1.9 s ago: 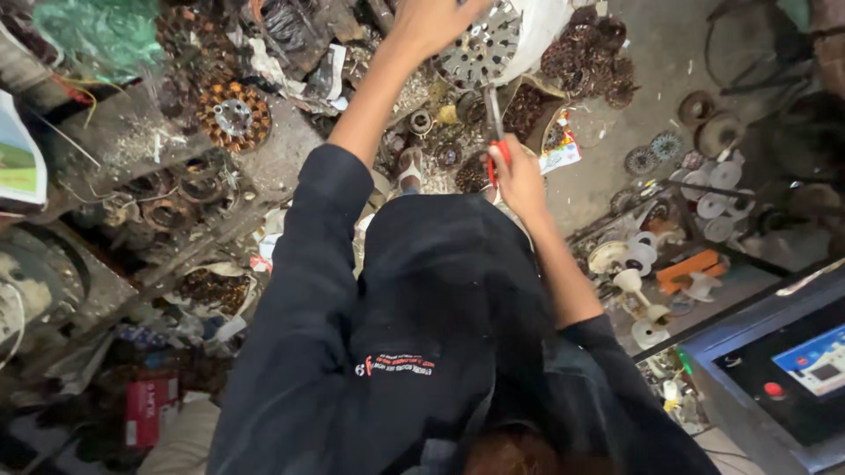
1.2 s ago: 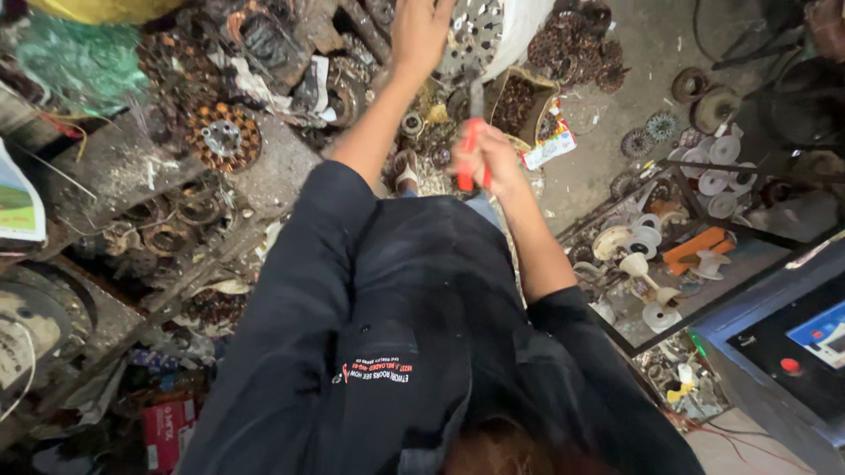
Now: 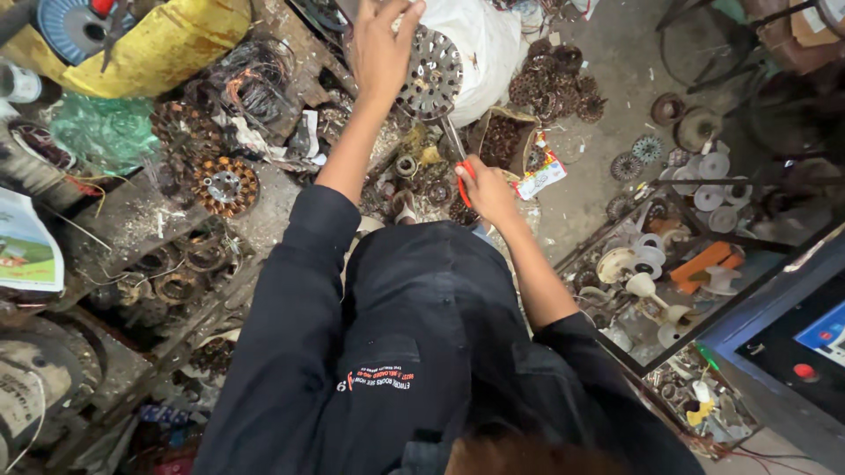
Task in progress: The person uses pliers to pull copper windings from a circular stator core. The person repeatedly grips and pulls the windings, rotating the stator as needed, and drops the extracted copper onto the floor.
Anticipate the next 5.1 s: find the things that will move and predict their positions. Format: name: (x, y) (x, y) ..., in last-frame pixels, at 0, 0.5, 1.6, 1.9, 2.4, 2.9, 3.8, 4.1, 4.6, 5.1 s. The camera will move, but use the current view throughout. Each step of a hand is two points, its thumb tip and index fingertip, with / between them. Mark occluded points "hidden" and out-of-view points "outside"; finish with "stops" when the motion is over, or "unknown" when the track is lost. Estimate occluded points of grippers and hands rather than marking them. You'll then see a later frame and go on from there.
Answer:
red-handled pliers: (462, 161) (453, 153) (452, 154) (459, 161) (441, 146) (439, 144) (449, 159) (449, 148) (495, 155) (537, 175)
bare grey stator core: (422, 74) (420, 71) (411, 76) (416, 77) (412, 78) (406, 65) (418, 70) (417, 68) (411, 68) (392, 56)
left hand: (417, 6)/(409, 3) (414, 30)/(408, 21) (370, 28)/(376, 33) (385, 26)/(377, 22) (392, 47)/(387, 38) (409, 73)/(413, 61) (401, 42)/(392, 29) (400, 41)/(387, 29) (394, 31)/(382, 24) (394, 105)/(405, 82)
right hand: (459, 170)/(465, 168) (452, 149)/(444, 156) (451, 160)/(452, 163) (458, 168)/(462, 171) (443, 147)/(437, 155) (436, 145)/(430, 150) (444, 163)/(441, 169) (454, 144)/(446, 154) (495, 154)/(490, 152) (531, 178)/(524, 184)

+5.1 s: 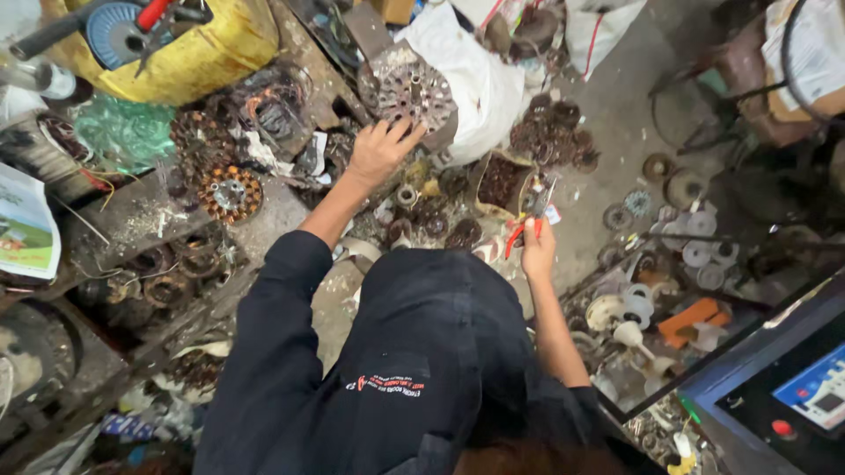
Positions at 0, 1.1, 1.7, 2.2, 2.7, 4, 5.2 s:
red-handled pliers: (535, 220) (589, 288) (529, 223) (500, 219) (456, 206) (501, 212) (492, 150)
bare grey stator core: (415, 100) (406, 122) (435, 91) (298, 174) (148, 205) (152, 193) (152, 193)
stator core with dark copper windings: (203, 144) hidden hidden hidden hidden (309, 68) (433, 101)
left hand: (411, 142)/(423, 124) (493, 155)/(481, 161) (446, 79)/(439, 66) (281, 163)/(279, 158) (116, 205)/(118, 213) (307, 103)/(315, 107) (422, 75)/(424, 72)
right hand: (529, 222)/(522, 227) (585, 288)/(587, 289) (525, 230)/(524, 234) (494, 220)/(492, 225) (452, 210)/(454, 213) (500, 217)/(501, 222) (492, 158)/(499, 154)

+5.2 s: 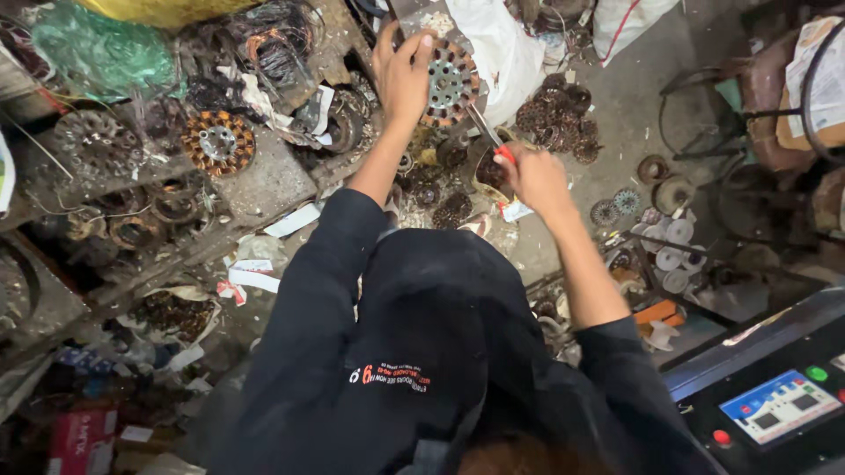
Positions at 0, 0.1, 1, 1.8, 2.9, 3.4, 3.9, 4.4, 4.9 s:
red-handled pliers: (498, 145) (501, 134) (473, 129) (467, 157) (449, 176) (452, 177) (445, 161) (450, 144) (427, 164)
stator core with dark copper windings: (441, 83) (446, 84) (453, 82) (452, 80) (448, 94) (445, 91) (443, 86) (436, 88) (438, 52)
left hand: (430, 39)/(432, 33) (432, 42)/(432, 37) (472, 100)/(468, 60) (436, 55)/(443, 56) (414, 57)/(410, 53) (405, 59)/(405, 54) (398, 57)/(404, 59) (378, 46)/(399, 58) outside/(332, 0)
right hand: (497, 155)/(505, 149) (501, 146)/(512, 143) (466, 140)/(464, 134) (460, 156)/(464, 158) (440, 183)/(451, 186) (447, 184)/(450, 190) (439, 167)/(438, 176) (441, 145)/(441, 150) (418, 142)/(414, 146)

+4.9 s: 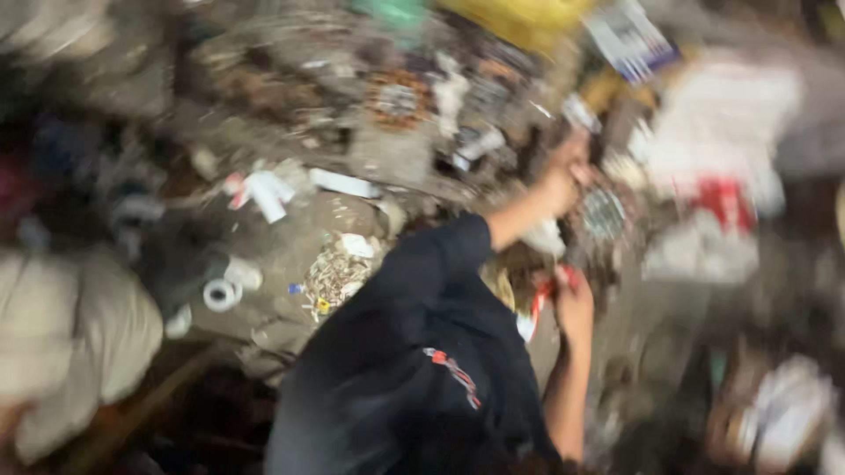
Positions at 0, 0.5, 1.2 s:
red-handled pliers: (549, 288) (579, 268) (646, 294)
left hand: (579, 136)/(581, 141) (618, 159)/(587, 174) (610, 194)/(587, 196)
right hand: (558, 268)/(549, 268) (601, 270)/(592, 263) (669, 287)/(658, 281)

